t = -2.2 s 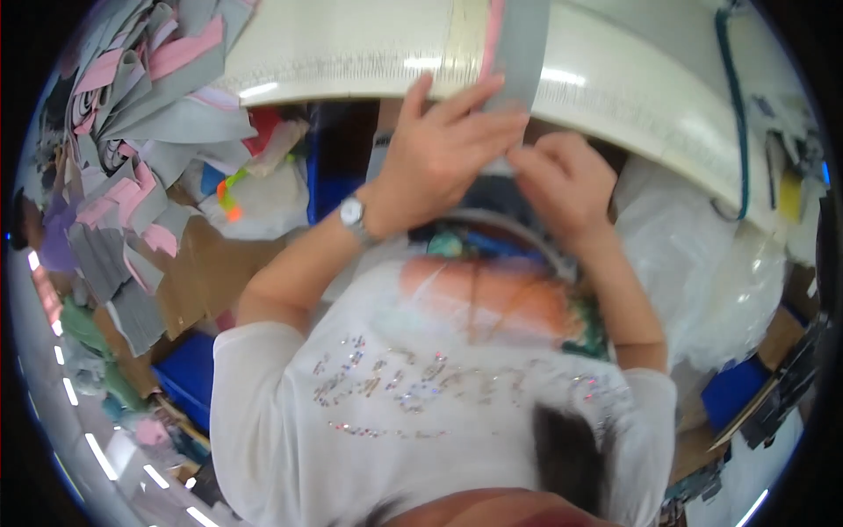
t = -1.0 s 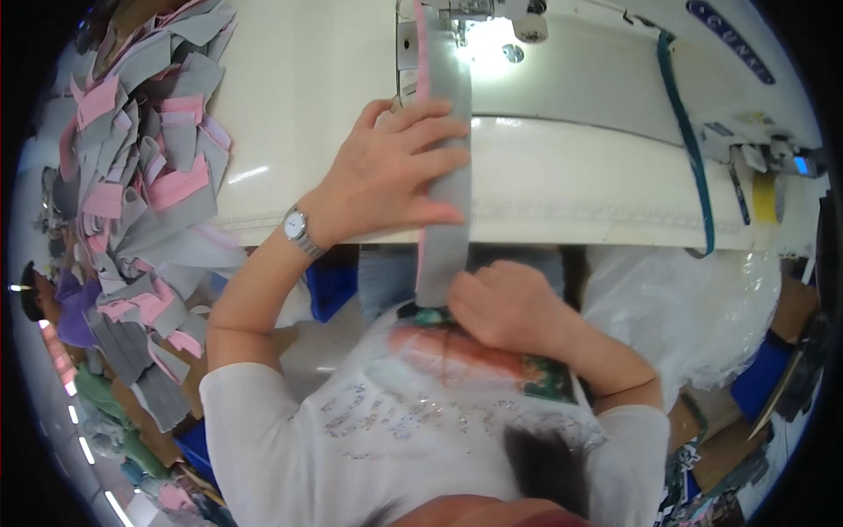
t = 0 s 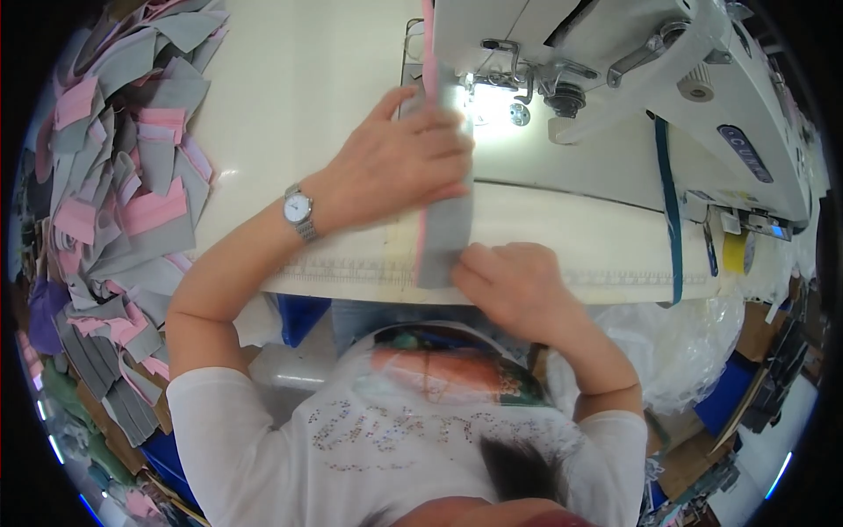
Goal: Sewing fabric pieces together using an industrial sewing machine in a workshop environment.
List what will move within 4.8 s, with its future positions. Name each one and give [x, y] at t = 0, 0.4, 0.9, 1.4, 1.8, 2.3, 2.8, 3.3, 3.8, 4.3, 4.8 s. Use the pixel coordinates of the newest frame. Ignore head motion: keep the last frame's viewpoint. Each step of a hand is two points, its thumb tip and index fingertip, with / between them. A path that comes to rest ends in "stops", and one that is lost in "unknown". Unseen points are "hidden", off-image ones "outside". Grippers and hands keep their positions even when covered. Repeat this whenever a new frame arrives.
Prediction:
grey and pink zippered fabric strip: [448, 90] [447, 82] [443, 75] [442, 65] [437, 36] [433, 14] [430, 2] [379, 27] [270, 149] [273, 114] [241, 147]
left hand: [455, 188]/[459, 163] [448, 190]/[455, 178] [436, 208]/[448, 194] [432, 196]/[444, 189] [437, 151]/[451, 145] [441, 114]/[450, 109] [427, 101]/[451, 96] [337, 12]/outside [435, 141]/[467, 121] [436, 114]/[452, 104] [387, 91]/[402, 70]
right hand: [473, 290]/[467, 280] [477, 244]/[483, 243] [474, 235]/[479, 233] [484, 215]/[476, 194] [491, 159]/[481, 148] [484, 140]/[478, 129] [491, 135]/[489, 123] [551, 138]/[559, 132] [521, 119]/[520, 112] [489, 127]/[490, 115] [512, 138]/[504, 127]

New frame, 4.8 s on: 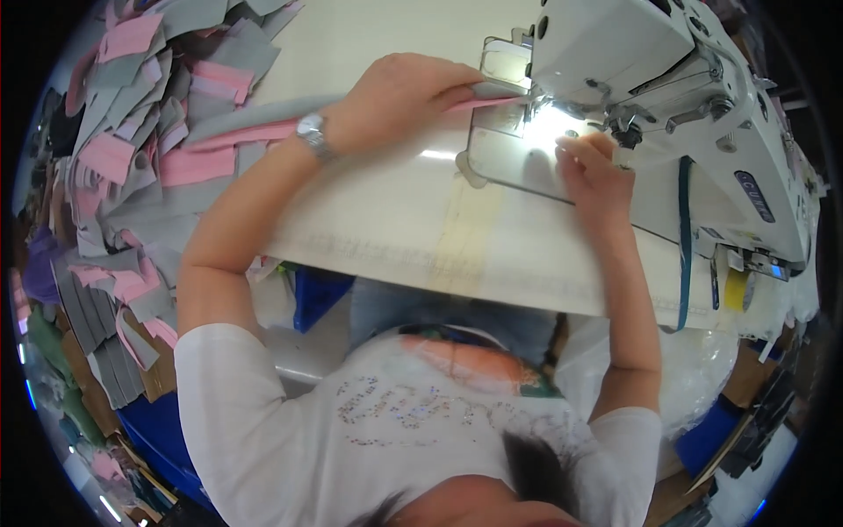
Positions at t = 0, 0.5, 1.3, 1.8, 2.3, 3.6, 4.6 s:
grey and pink zippered fabric strip: [310, 113] [406, 179] [415, 188] [401, 190] [340, 160] [338, 95] [411, 137]
left hand: [459, 92]/[476, 75] [350, 192]/[366, 169] [277, 127]/[291, 112] [484, 206]/[501, 178] [490, 181]/[516, 167] [481, 114]/[499, 99] [243, 108]/[257, 91]
right hand: [559, 154]/[554, 144] [586, 184]/[583, 201] [602, 217]/[598, 210] [555, 216]/[558, 204] [554, 186]/[534, 167] [551, 164]/[538, 148] [583, 156]/[583, 166]

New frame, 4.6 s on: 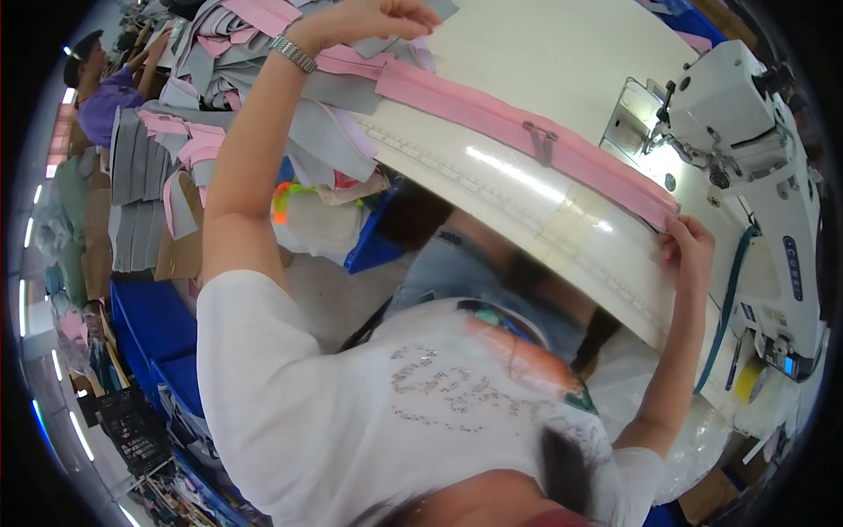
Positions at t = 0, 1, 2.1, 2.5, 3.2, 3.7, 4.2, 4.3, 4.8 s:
bundle of white strips: hidden hidden hidden hidden [652, 505] [709, 299] [722, 296] [714, 280] [717, 273]
translucent white plastic bag: [630, 395] [630, 395] [613, 459] [611, 450] [611, 421] [605, 402] stops
left hand: [424, 39]/[438, 34] [542, 57]/[562, 44] [672, 430]/[677, 442] [658, 423]/[667, 435] [617, 422]/[636, 437] [665, 325]/[684, 315] [719, 272]/[742, 240] [713, 260]/[736, 238] [611, 217]/[601, 210]
right hand: [670, 215]/[666, 224] [629, 337]/[625, 332] [636, 386]/[657, 380] [627, 366]/[640, 361] [609, 493]/[628, 477] [692, 298]/[700, 288] [689, 310]/[717, 292] [698, 285]/[722, 272] [699, 288]/[720, 262]

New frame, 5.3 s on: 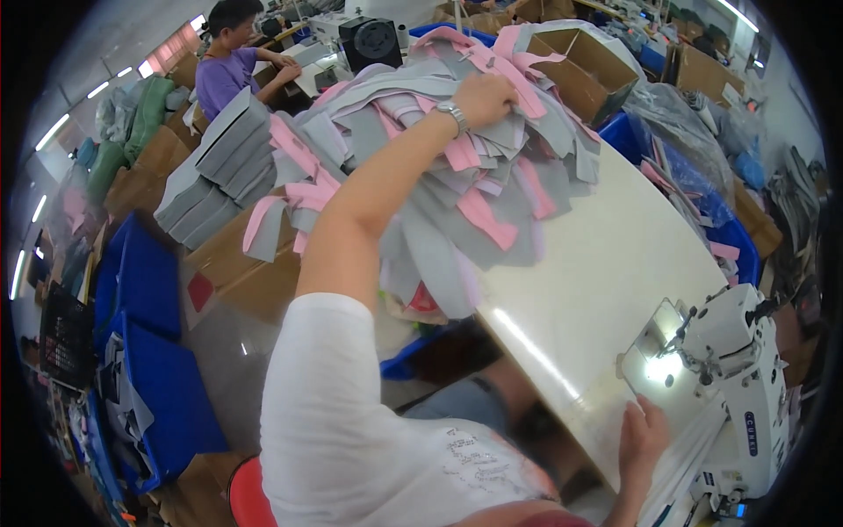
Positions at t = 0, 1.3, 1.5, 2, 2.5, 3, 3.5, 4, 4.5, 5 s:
grey and pink fabric panel with lilac edge: [498, 69] [478, 37] [533, 104] [601, 322] [590, 366] [592, 360] [610, 360] [607, 350] stops
single white strip: hidden hidden hidden hidden hidden hidden [696, 426] [702, 442] [598, 428] [589, 346]
left hand: [506, 100]/[515, 92] [473, 13]/[483, 9] outside [623, 335]/[626, 334] [578, 365]/[600, 347] [556, 396]/[599, 380] [600, 432]/[631, 413] [630, 473]/[659, 474] [572, 400]/[597, 392] [628, 409]/[642, 405]
right hand: [629, 416]/[633, 405] [578, 225]/[582, 190] [590, 206]/[632, 152] [612, 389]/[636, 363] [633, 419]/[644, 402] [655, 422]/[681, 406] [683, 447]/[704, 435] [691, 500]/[709, 486] [631, 487]/[634, 479] [651, 424]/[656, 421]

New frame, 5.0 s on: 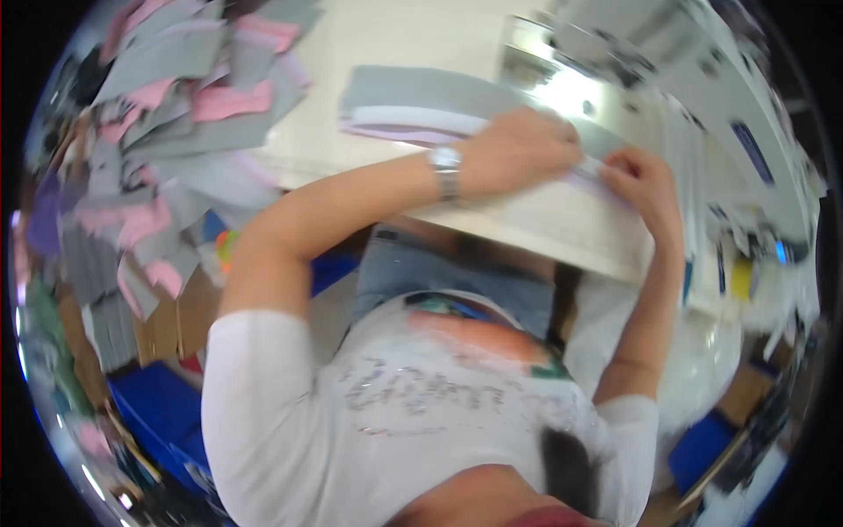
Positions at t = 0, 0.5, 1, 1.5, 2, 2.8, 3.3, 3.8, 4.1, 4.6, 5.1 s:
grey and pink fabric panel with lilac edge: [481, 108] [471, 114] [477, 115] [463, 120] [449, 120] [423, 86] [421, 93] [420, 96] [421, 94] [404, 74] [408, 82]
single white strip: [461, 124] [470, 123] [473, 124] [457, 103] [440, 119] [425, 74] [421, 80] [425, 87] [425, 82] [383, 64] [390, 72]
left hand: [560, 171]/[575, 157] [499, 135]/[516, 127] [505, 143]/[526, 141] [501, 109]/[529, 102] [479, 141]/[501, 138] [539, 115]/[548, 101] [534, 129]/[547, 122] [529, 142]/[547, 138] [529, 147]/[549, 144] [508, 125]/[526, 121] [520, 122]/[537, 114]
right hand: [606, 174]/[611, 167] [621, 165]/[613, 144] [610, 170]/[614, 140] [594, 167]/[593, 151] [589, 186]/[579, 159] [581, 152]/[567, 133] [572, 153]/[560, 139] [581, 156]/[568, 144] [585, 151]/[573, 139] [576, 144]/[554, 122] [571, 145]/[553, 122]

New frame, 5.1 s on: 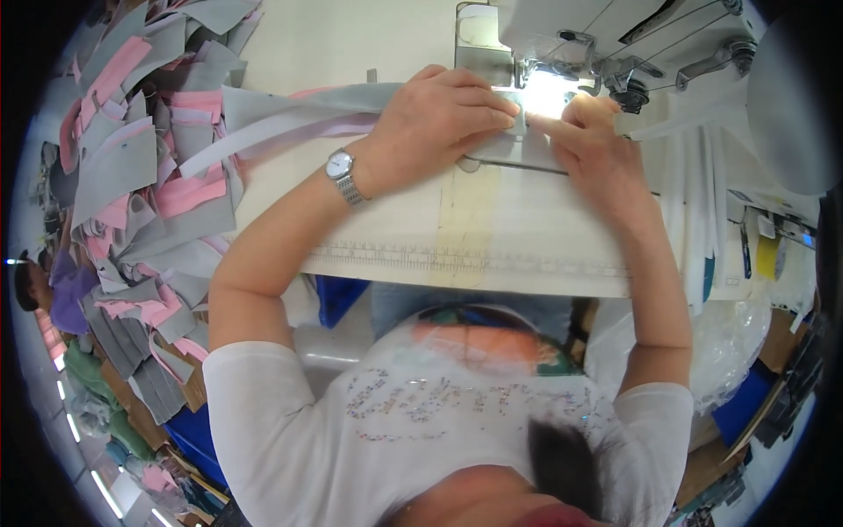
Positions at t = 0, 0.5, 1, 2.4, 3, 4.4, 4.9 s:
grey and pink fabric panel with lilac edge: [362, 105] [359, 103] [355, 86] [358, 90] [364, 95] [358, 84] [329, 65]
single white strip: [329, 116] [328, 111] [326, 95] [327, 98] [331, 104] [330, 94] [280, 88]
left hand: [490, 133]/[508, 121] [488, 137]/[507, 127] [486, 127]/[508, 117] [493, 124]/[509, 117] [484, 136]/[517, 123] [514, 107]/[519, 101] [385, 73]/[386, 27]
right hand: [558, 140]/[532, 119] [554, 132]/[530, 113] [550, 115]/[534, 101] [545, 113]/[539, 106] [552, 141]/[529, 127] [567, 125]/[555, 111] [602, 172]/[590, 140]

